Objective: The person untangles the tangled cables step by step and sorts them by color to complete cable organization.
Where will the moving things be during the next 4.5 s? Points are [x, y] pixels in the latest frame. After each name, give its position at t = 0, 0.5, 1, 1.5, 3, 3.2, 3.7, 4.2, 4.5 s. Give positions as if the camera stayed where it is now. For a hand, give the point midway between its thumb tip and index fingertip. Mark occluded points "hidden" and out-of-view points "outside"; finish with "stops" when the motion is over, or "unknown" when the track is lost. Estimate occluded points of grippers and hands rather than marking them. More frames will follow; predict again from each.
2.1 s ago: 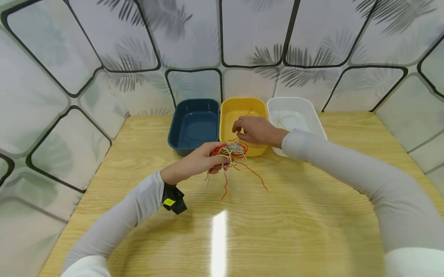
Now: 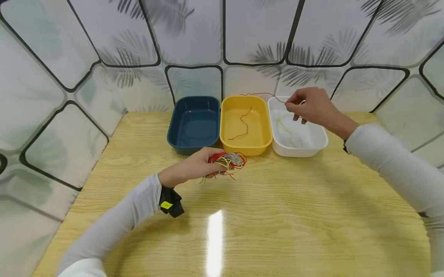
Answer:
tangled bundle of colored cables: [228, 161] [223, 163] [224, 165] [229, 163] [241, 164] [239, 164] [235, 169] [229, 174] [223, 170]
red cable: [275, 96] [247, 118] [239, 131] [244, 134] stops
red cable: hidden hidden hidden hidden [258, 161] [258, 161] [262, 153] [268, 150] [279, 136]
left hand: [230, 163] [225, 166] [226, 167] [230, 166] [245, 162] [243, 162] [242, 169] [237, 174] [228, 169]
right hand: [285, 107] [257, 124] [245, 134] [247, 130] [258, 160] [262, 158] [267, 155] [275, 153] [292, 139]

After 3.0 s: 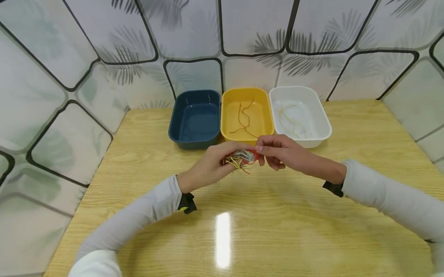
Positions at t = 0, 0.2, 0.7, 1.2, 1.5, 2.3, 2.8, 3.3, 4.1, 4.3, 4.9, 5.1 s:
tangled bundle of colored cables: [241, 158] [238, 158] [234, 164] [229, 168] [222, 165] [224, 156] [222, 156] [224, 152] [234, 154] [233, 156] [238, 162] [238, 161]
red cable: [257, 155] [258, 155] [261, 147] [268, 144] [278, 129] [264, 98] [238, 128] [237, 128] [234, 119] stops
left hand: [245, 156] [243, 157] [242, 163] [236, 169] [228, 164] [228, 152] [227, 155] [228, 152] [241, 153] [243, 156] [246, 166] [246, 164]
right hand: [258, 154] [262, 151] [267, 149] [274, 146] [292, 131] [264, 99] [237, 126] [237, 126] [244, 149] [245, 154] [244, 155] [248, 151]

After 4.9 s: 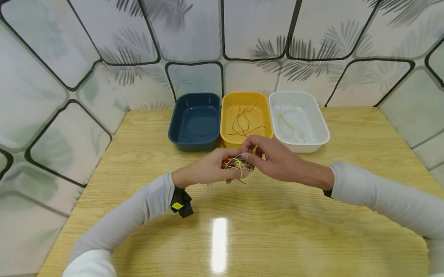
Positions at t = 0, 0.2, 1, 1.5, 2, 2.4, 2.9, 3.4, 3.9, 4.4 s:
tangled bundle of colored cables: [237, 164] [238, 163] [227, 163] [228, 162] [220, 160] [210, 157] [198, 143] [204, 157] [211, 176] [213, 180]
gray cable: [243, 156] [248, 153] [265, 135] [274, 124] [274, 119] [270, 130] [260, 150] [253, 103] [221, 92] [203, 112]
yellow cable: hidden hidden [224, 155] [223, 152] [214, 152] [204, 149] [191, 133] [200, 146] [208, 165] [212, 167]
left hand: [245, 168] [246, 166] [237, 162] [236, 160] [228, 157] [217, 151] [204, 135] [212, 151] [219, 175] [222, 177]
right hand: [244, 157] [248, 153] [282, 126] [306, 108] [314, 108] [308, 120] [308, 162] [285, 87] [230, 91] [209, 124]

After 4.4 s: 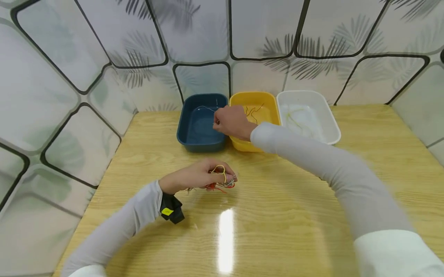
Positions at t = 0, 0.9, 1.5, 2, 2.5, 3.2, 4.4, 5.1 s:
tangled bundle of colored cables: [223, 180] [227, 179] [237, 164] [248, 161] [249, 168] [235, 171] [234, 178] [237, 177]
gray cable: [212, 112] [210, 120] [218, 120] stops
yellow cable: [222, 167] [227, 166] [236, 153] [248, 148] [255, 143] [292, 128] [279, 149] [330, 103]
left hand: [232, 178] [237, 176] [246, 160] [256, 157] [258, 167] [245, 167] [244, 173] [246, 172]
right hand: [217, 125] [205, 133] [246, 155] [251, 151] [261, 149] [297, 128] [294, 148] [334, 102]

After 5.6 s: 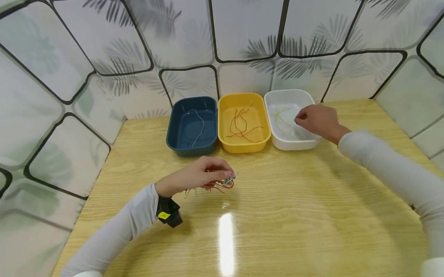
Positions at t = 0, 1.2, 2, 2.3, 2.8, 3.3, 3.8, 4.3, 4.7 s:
tangled bundle of colored cables: [222, 180] [232, 164] [233, 168] [223, 165] [221, 153] [236, 159] [222, 162] [202, 147] [223, 173]
yellow cable: [293, 123] [284, 125] stops
gray cable: hidden [249, 163] [257, 163] [276, 146] [265, 144] [250, 161] [257, 172] [271, 132] [233, 112]
left hand: [231, 176] [244, 165] [244, 171] [234, 168] [232, 154] [248, 161] [232, 164] [213, 150] [233, 175]
right hand: [296, 120] [249, 161] [259, 160] [280, 134] [273, 141] [253, 162] [268, 173] [283, 130] [247, 107]

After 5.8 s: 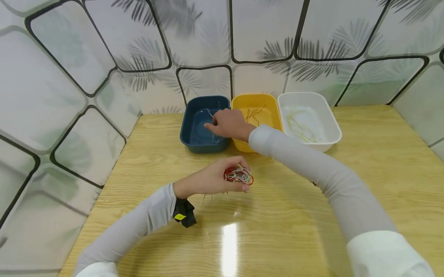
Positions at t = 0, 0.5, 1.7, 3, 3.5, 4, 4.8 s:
tangled bundle of colored cables: [238, 175] [241, 166] [241, 176] [239, 174] [246, 173] [243, 167] [243, 174]
gray cable: hidden hidden [263, 160] [291, 150] [265, 177] [272, 166] [298, 177]
left hand: [248, 180] [250, 171] [252, 181] [248, 177] [255, 177] [253, 172] [252, 184]
right hand: [212, 129] [235, 126] [270, 159] [304, 144] [267, 175] [273, 167] [304, 179]

